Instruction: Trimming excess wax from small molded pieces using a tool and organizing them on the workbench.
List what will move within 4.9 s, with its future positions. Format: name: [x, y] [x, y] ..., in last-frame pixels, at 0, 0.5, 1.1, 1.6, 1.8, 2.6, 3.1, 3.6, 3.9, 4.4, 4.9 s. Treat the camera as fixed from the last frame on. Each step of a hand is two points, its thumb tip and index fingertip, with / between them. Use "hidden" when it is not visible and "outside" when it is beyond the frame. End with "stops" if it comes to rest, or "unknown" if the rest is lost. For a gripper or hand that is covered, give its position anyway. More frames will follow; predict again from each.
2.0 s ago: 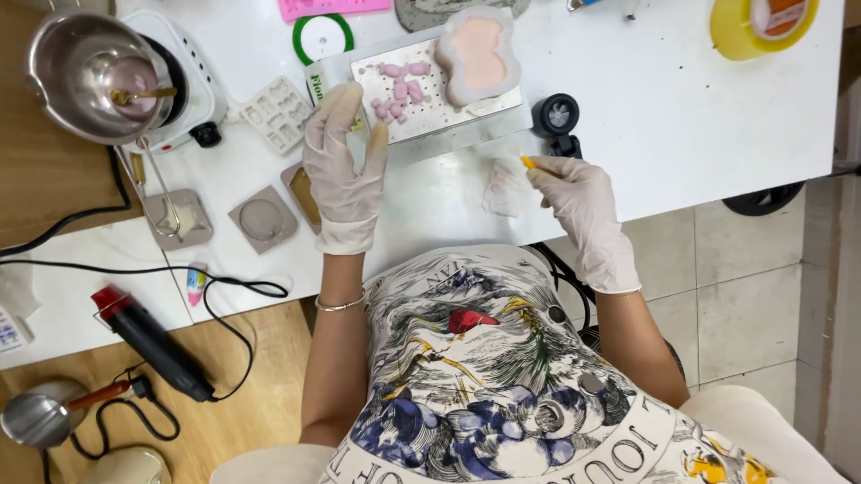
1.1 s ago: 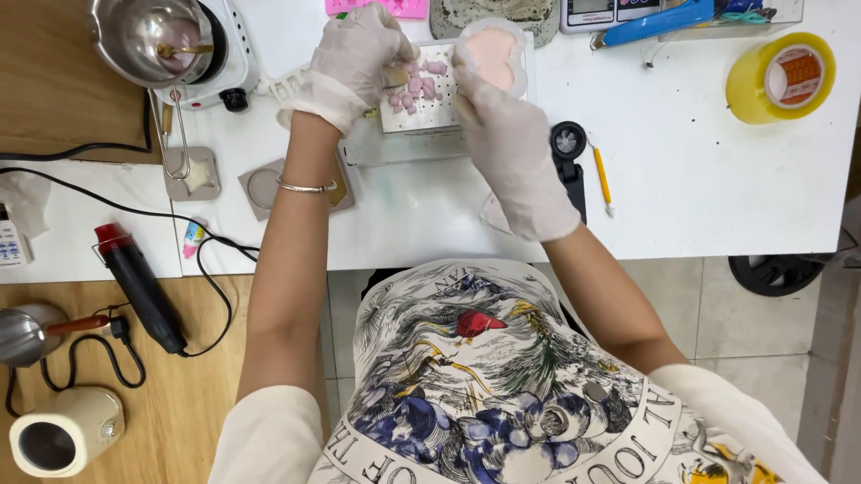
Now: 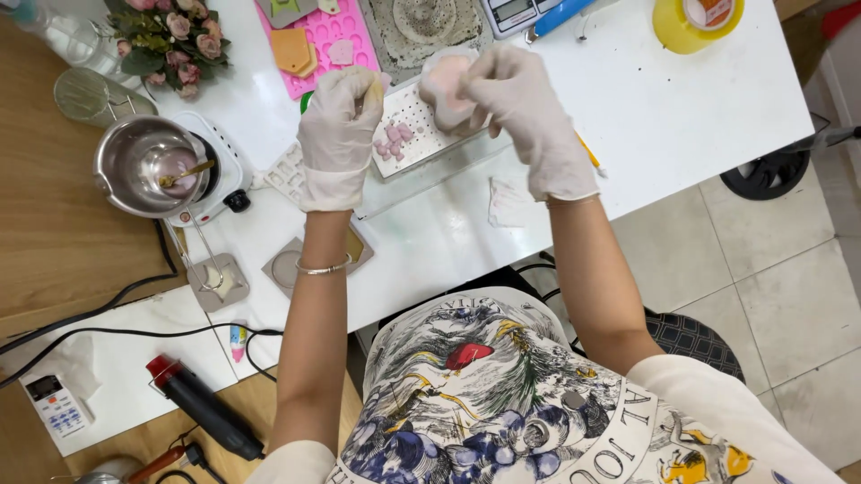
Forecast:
small pink wax piece: [385, 79] outside outside outside stops
small pink wax piece: [382, 149] [382, 149] [382, 149] [382, 149] [382, 149] [382, 149] [382, 149] [382, 149] [412, 81] [434, 45] outside
small pink wax piece: [396, 151] [396, 151] [396, 151] [396, 151] [396, 151] [396, 151] [396, 151] [426, 111] [446, 83] [486, 30] outside
left hand: [384, 84]/[377, 82] outside outside outside outside outside [413, 93]/[387, 65] [399, 100]/[385, 44] [419, 93]/[403, 62] [446, 52]/[426, 25] outside
right hand: [463, 80]/[469, 84] outside outside outside outside outside [526, 10]/outside [421, 86]/[397, 48] [439, 96]/[415, 64] [486, 41]/[481, 13] outside

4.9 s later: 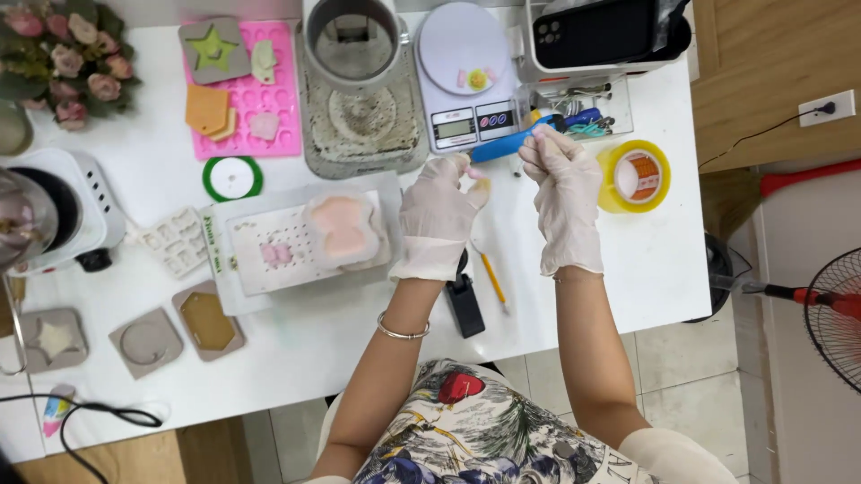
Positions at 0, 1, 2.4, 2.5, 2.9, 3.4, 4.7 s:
yellow-handled sculpting tool: [494, 277] [494, 277] [494, 277] [494, 277] [494, 277] [494, 277] [516, 253]
small pink wax piece: [475, 173] hidden [439, 100] [439, 100] [439, 100] [439, 100] hidden
small pink wax piece: [530, 141] [492, 62] hidden hidden hidden hidden hidden
small pink wax piece: [269, 253] [269, 253] [278, 270] [284, 273] [311, 271] [469, 237] [282, 275]
left hand: [484, 183]/[469, 171] [478, 108]/[456, 79] [296, 273]/[280, 266] [283, 276]/[273, 264] [290, 283]/[307, 253] [448, 250]/[451, 224] [290, 278]/[286, 279]
right hand: [543, 134]/[537, 126] [514, 68]/[517, 46] [516, 275]/[526, 269] [515, 273]/[525, 268] [504, 268]/[515, 264] [529, 229]/[511, 215] [506, 268]/[519, 265]

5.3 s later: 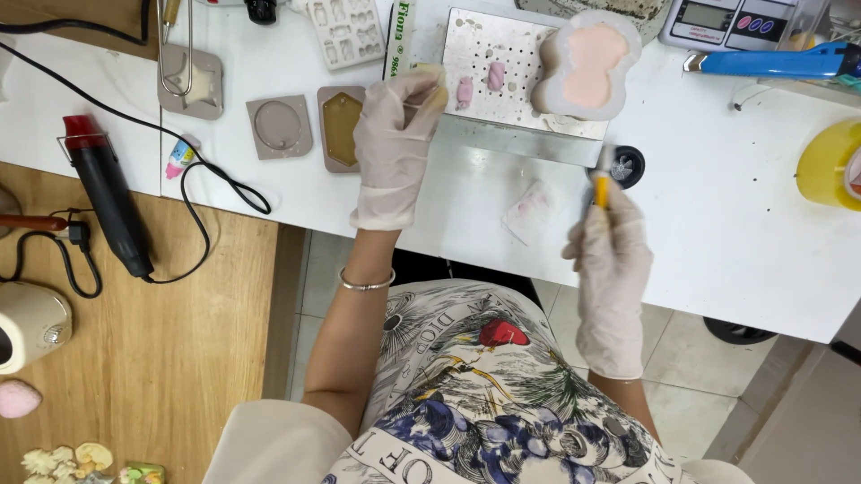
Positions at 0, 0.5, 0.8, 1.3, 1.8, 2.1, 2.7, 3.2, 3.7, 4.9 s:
yellow-handled sculpting tool: [601, 199] [496, 153] [490, 150] [490, 144] [489, 143] [479, 136] [492, 139] [491, 139] [494, 139] [518, 166]
left hand: [443, 97]/[429, 76] [463, 98]/[458, 73] [464, 100]/[462, 75] [463, 101]/[461, 74] [464, 101]/[463, 78] [462, 100]/[462, 80] [464, 100]/[462, 78] [467, 102]/[465, 78] [463, 101]/[460, 84] [471, 129]/[441, 93]
right hand: [595, 209]/[606, 178] [496, 174]/[501, 129] [489, 168]/[490, 125] [490, 165]/[489, 125] [490, 160]/[487, 127] [481, 163]/[486, 122] [493, 154]/[489, 119] [491, 151]/[489, 129] [492, 151]/[490, 122] [511, 181]/[512, 148]

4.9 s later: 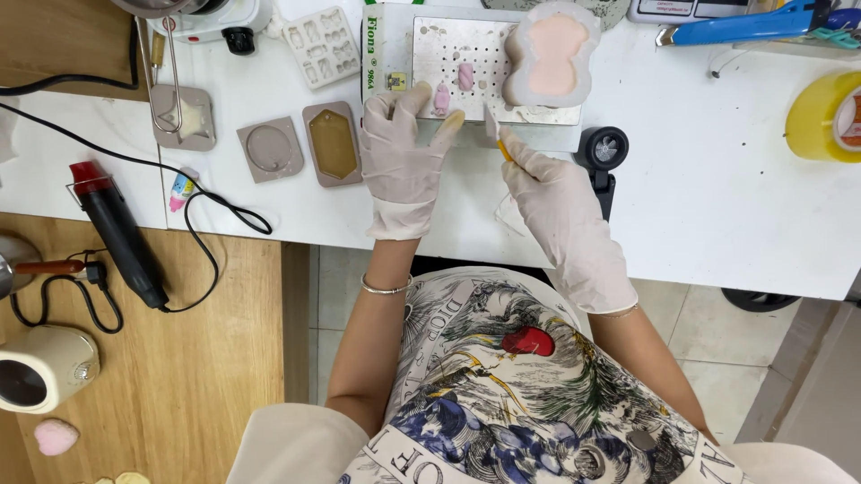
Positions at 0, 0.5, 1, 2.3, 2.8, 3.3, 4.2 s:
yellow-handled sculpting tool: [506, 152] [502, 141] [700, 90] outside [794, 130] [665, 139] [659, 138]
small pink wax piece: [441, 100] [429, 95] [632, 103] hidden outside outside hidden
small pink wax piece: [465, 77] [465, 77] [465, 77] [465, 77] [465, 77] [465, 77] [441, 49]
left hand: [456, 121]/[421, 88] [422, 105]/[423, 103] [620, 108]/[631, 91] outside outside [690, 55]/outside [445, 65]/[437, 40]
right hand: [503, 168]/[500, 135] [497, 163]/[513, 124] [669, 87]/[643, 87] outside/[850, 64] [773, 127]/[759, 121] [661, 145]/[666, 134] [649, 144]/[662, 135]

